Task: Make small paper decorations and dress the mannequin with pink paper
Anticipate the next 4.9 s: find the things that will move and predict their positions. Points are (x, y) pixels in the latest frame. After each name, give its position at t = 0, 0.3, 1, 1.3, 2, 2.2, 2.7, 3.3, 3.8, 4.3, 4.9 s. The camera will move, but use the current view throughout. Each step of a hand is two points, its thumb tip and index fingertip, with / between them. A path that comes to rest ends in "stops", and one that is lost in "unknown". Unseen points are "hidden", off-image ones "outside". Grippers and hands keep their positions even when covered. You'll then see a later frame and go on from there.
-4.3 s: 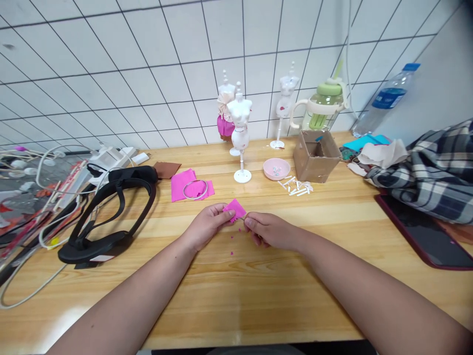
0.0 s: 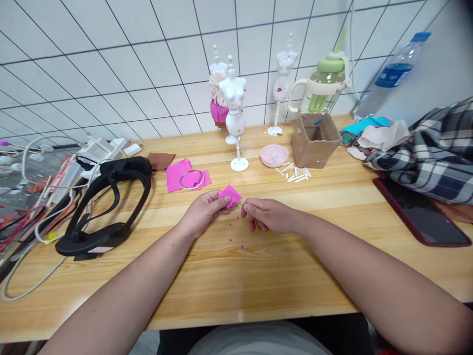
small folded pink paper: (231, 195) (232, 197) (232, 200) (233, 201) (231, 198) (231, 197) (232, 199) (233, 199) (231, 196) (233, 201) (235, 210)
black thread snips: (245, 210) (246, 211) (246, 210) (246, 210) (245, 209) (245, 209) (247, 210) (247, 210) (246, 210) (257, 196) (256, 204)
left hand: (232, 198)/(234, 199) (235, 201)/(235, 202) (234, 204)/(236, 206) (234, 204)/(236, 206) (232, 201)/(234, 202) (233, 202)/(234, 203) (235, 203)/(237, 204) (235, 203)/(237, 203) (234, 200)/(234, 201) (238, 204)/(238, 205) (241, 215)/(246, 203)
right hand: (245, 207)/(244, 219) (245, 208)/(247, 220) (244, 211)/(250, 221) (244, 211)/(252, 221) (244, 209)/(244, 221) (243, 209)/(244, 221) (244, 209)/(247, 221) (244, 209)/(250, 220) (242, 214)/(250, 221) (242, 205)/(244, 204) (245, 212)/(248, 215)

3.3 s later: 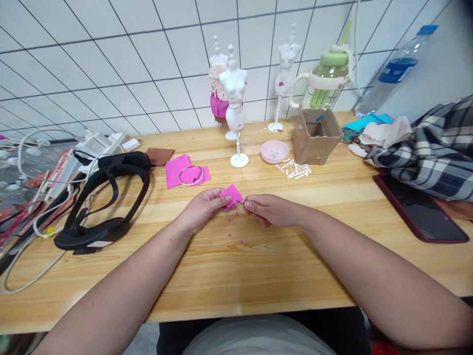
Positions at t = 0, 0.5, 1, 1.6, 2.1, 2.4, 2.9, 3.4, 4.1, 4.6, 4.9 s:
small folded pink paper: (232, 194) (231, 192) (233, 197) (234, 206) (231, 197) (222, 189) (226, 192) (226, 192) (226, 191) (229, 198) (230, 199)
black thread snips: (246, 205) (245, 206) (256, 191) (255, 200) (255, 185) (244, 205) (244, 209) (244, 210) (247, 198) (246, 204) (247, 204)
left hand: (234, 198)/(236, 199) (233, 196)/(234, 196) (237, 199)/(238, 201) (240, 211)/(245, 198) (236, 200)/(237, 200) (226, 191)/(227, 190) (232, 194)/(234, 196) (230, 194)/(233, 195) (230, 193)/(231, 194) (235, 202)/(236, 203) (236, 202)/(238, 203)
right hand: (244, 204)/(249, 215) (241, 209)/(249, 216) (242, 200)/(243, 200) (244, 208)/(247, 211) (247, 190)/(248, 189) (238, 204)/(238, 207) (237, 209)/(238, 210) (238, 209)/(239, 210) (246, 200)/(247, 207) (243, 204)/(248, 212) (244, 206)/(248, 212)

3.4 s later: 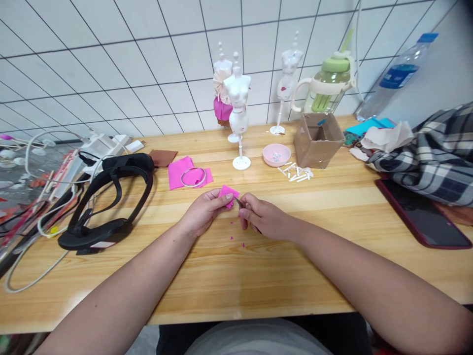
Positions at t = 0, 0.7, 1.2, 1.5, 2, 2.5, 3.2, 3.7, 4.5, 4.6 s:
small folded pink paper: (228, 194) (229, 193) (232, 200) (232, 201) (233, 202) (234, 202) (234, 202) (228, 194) stops
black thread snips: (247, 212) (249, 201) (248, 207) (249, 207) (249, 208) (250, 208) (250, 210) (246, 216) stops
left hand: (233, 196)/(235, 197) (233, 196)/(234, 196) (238, 204)/(239, 206) (238, 205)/(240, 205) (240, 206)/(242, 207) (241, 207)/(242, 208) (240, 207)/(241, 208) (233, 195)/(234, 197) (236, 197)/(239, 201) (236, 197)/(238, 201)
right hand: (240, 211)/(241, 212) (248, 203)/(249, 210) (246, 207)/(250, 214) (246, 209)/(250, 214) (246, 210)/(250, 215) (247, 211)/(252, 216) (247, 212)/(252, 217) (236, 211)/(241, 212) stops

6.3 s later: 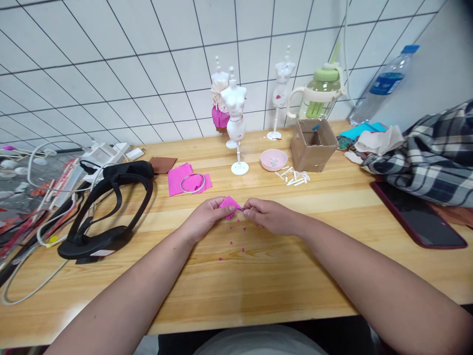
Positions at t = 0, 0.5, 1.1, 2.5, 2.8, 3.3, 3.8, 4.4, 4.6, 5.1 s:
black thread snips: (247, 211) (247, 212) (248, 212) (255, 199) (254, 202) (255, 200) (258, 196) (257, 198) (256, 199) (257, 191)
left hand: (236, 208)/(238, 210) (237, 209)/(237, 211) (238, 210)/(239, 211) (238, 205)/(238, 208) (239, 205)/(240, 206) (238, 205)/(239, 205) (236, 204)/(237, 204) (241, 212)/(243, 198) (242, 210)/(240, 211) (236, 205)/(235, 206)
right hand: (244, 214)/(247, 219) (245, 214)/(248, 220) (245, 214)/(249, 220) (238, 208)/(240, 204) (241, 210)/(243, 211) (239, 211)/(242, 207) (248, 206)/(242, 196) (243, 206)/(245, 208) (242, 207)/(245, 209) (252, 195)/(250, 189)

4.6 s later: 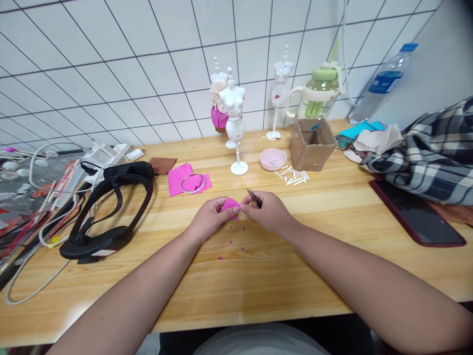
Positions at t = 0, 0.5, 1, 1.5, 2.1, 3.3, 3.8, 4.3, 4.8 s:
black thread snips: (255, 198) (256, 190) (243, 215) (243, 213) (245, 205) (246, 213) (246, 213) (247, 215) (246, 202)
left hand: (242, 209)/(239, 210) (236, 204)/(234, 206) (231, 202)/(232, 203) (233, 204)/(235, 205) (231, 203)/(232, 203) (240, 213)/(237, 218) (240, 214)/(238, 218) (241, 216)/(240, 219) (235, 205)/(233, 208)
right hand: (241, 207)/(245, 208) (251, 194)/(250, 188) (237, 213)/(237, 213) (238, 213)/(239, 214) (245, 202)/(245, 215) (244, 210)/(250, 222) (245, 211)/(249, 224) (244, 215)/(249, 225) (245, 204)/(247, 210)

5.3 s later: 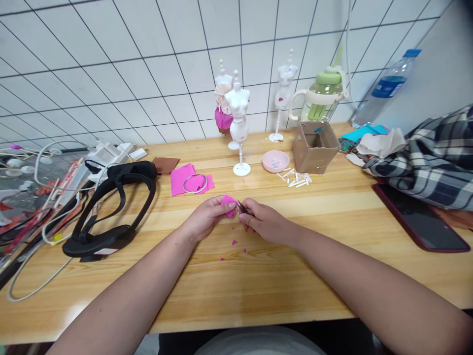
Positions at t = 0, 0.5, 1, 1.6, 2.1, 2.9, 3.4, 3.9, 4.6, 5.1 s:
small folded pink paper: (230, 204) (230, 205) (230, 206) (230, 206) (230, 205) (215, 192) (205, 189) (211, 191) (231, 199) (240, 206)
black thread snips: (245, 211) (246, 211) (245, 212) (246, 212) (245, 209) (283, 193) stops
left hand: (237, 205)/(236, 210) (237, 205)/(236, 211) (237, 205)/(237, 211) (237, 206)/(238, 212) (238, 206)/(236, 211) (216, 187)/(216, 190) (205, 183)/(204, 186) (212, 185)/(212, 188) (236, 204)/(237, 200) (247, 214)/(245, 200)
right hand: (241, 216)/(242, 217) (240, 215)/(241, 218) (239, 217)/(240, 217) (240, 216)/(242, 219) (241, 213)/(244, 217) (240, 220)/(238, 200) (224, 296)/(204, 260) (260, 200)/(251, 184) (279, 177)/(276, 181) (243, 215)/(243, 207)

